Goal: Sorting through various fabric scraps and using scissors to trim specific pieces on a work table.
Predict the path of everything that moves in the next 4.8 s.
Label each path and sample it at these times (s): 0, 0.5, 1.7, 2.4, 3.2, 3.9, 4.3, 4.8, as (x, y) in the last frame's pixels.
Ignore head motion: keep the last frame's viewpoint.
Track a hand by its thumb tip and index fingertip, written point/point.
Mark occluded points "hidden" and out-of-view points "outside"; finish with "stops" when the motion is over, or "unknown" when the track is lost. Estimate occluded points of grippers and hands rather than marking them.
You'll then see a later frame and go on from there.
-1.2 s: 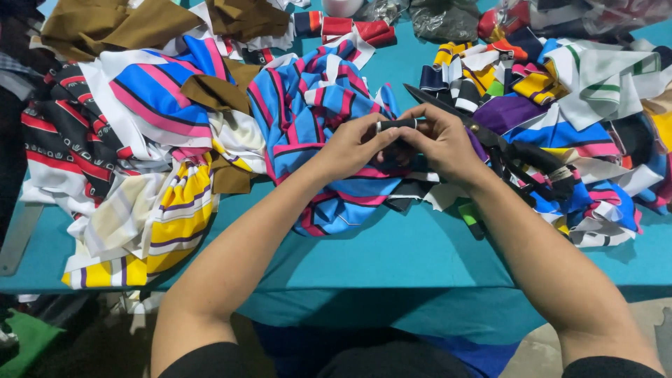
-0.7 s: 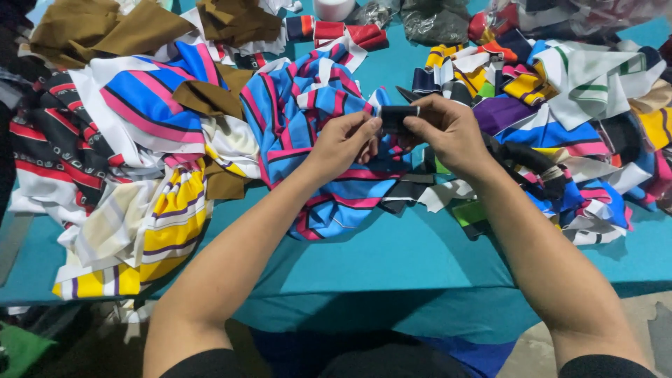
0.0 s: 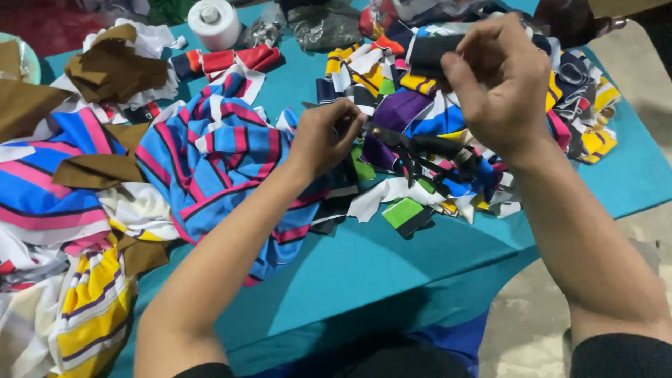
black fabric strip with white edge: hidden hidden hidden hidden (358, 114) (292, 180) (300, 200) (271, 171)
left hand: (364, 123)/(362, 125) (372, 134)/(373, 135) (429, 16)/(425, 44) (368, 167)/(372, 158) (348, 112)/(349, 108) (278, 169)/(287, 170) (263, 166)/(277, 165) (208, 152)/(219, 145)
right hand: (450, 59)/(465, 50) (425, 54)/(425, 35) (414, 90)/(416, 86) (388, 145)/(392, 121) (380, 136)/(402, 126) (299, 186)/(296, 168) (297, 195)/(294, 190) (304, 197)/(300, 192)

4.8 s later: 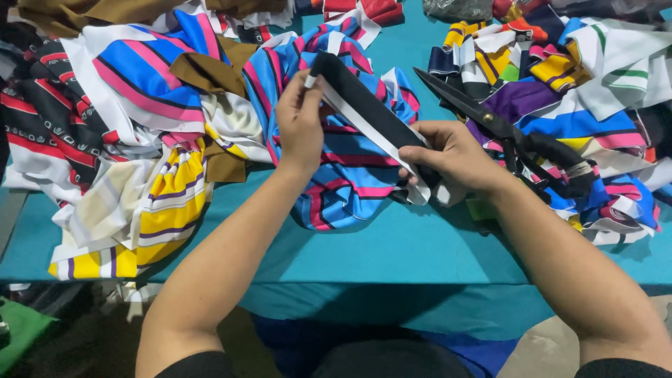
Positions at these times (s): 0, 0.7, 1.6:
black fabric strip with white edge: (370, 118) (367, 128) (351, 115)
left hand: (313, 81)/(326, 77) (381, 123)/(375, 100) (396, 136)/(398, 121)
right hand: (394, 154)/(390, 148) (408, 157)/(405, 168) (406, 142)/(397, 152)

